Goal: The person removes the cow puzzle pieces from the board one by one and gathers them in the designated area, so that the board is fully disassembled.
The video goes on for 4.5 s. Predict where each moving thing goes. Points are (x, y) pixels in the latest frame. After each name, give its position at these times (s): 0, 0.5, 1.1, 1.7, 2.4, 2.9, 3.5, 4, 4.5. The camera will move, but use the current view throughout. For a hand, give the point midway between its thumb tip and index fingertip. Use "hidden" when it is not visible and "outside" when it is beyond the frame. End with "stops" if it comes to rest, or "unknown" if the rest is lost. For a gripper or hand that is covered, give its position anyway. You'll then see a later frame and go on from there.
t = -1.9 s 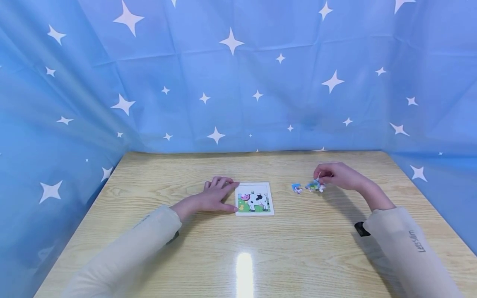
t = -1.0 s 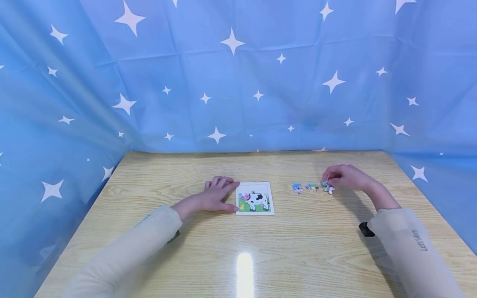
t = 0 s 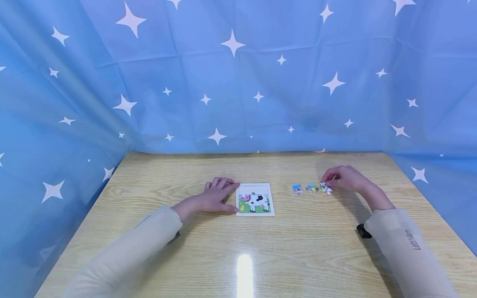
right hand: (332, 183) (332, 184) (321, 185) (306, 187) (290, 190) (282, 192) (270, 195) (262, 198) (256, 198)

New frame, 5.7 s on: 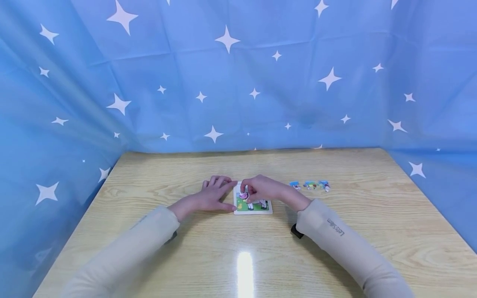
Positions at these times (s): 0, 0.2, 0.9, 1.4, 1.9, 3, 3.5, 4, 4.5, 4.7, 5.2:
pink cow face puzzle piece: (242, 196) (242, 196) (243, 195) (243, 195) (252, 196) (277, 195) (285, 195) (292, 194) (296, 194) stops
right hand: (250, 199) (250, 199) (249, 197) (249, 196) (259, 196) (284, 194) (293, 194) (300, 194) (304, 193) (305, 193) (307, 195)

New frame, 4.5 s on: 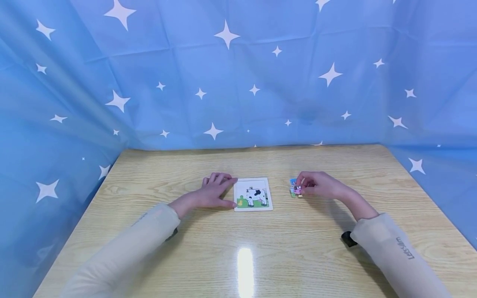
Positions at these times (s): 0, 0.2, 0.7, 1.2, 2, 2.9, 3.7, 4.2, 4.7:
right hand: (304, 190) (306, 191) (308, 192) (308, 192) (310, 192) (294, 193) (278, 193) (269, 192) (263, 191)

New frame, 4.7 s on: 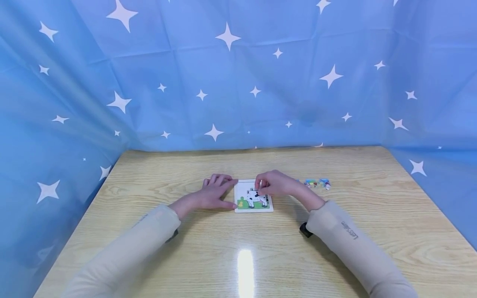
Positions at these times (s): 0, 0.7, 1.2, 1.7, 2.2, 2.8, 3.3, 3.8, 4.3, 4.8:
white spotted cow body puzzle piece: (252, 195) (252, 195) (252, 195) (252, 195) (252, 193) (251, 194) (254, 193) (268, 194) (280, 195) (290, 194)
right hand: (263, 193) (259, 194) (259, 195) (258, 195) (258, 195) (257, 192) (261, 188) (272, 189) (285, 189) (295, 189)

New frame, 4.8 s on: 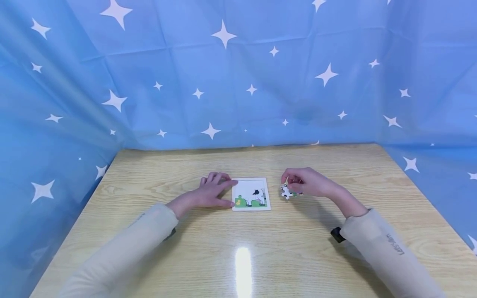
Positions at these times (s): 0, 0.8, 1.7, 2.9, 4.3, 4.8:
white spotted cow body puzzle piece: (287, 192) (303, 191) (311, 191) stops
right hand: (292, 186) (308, 184) (315, 184) (319, 187) (295, 188) (284, 189)

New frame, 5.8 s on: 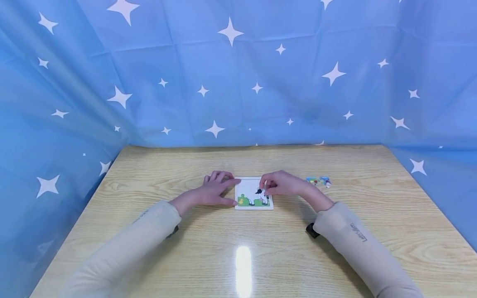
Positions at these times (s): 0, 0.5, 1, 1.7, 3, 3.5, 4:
black patch cow rump puzzle piece: (262, 192) (262, 192) (261, 192) (261, 191) (268, 192) (282, 191) (294, 190)
right hand: (269, 192) (267, 194) (266, 193) (266, 194) (275, 192) (288, 192) (301, 190)

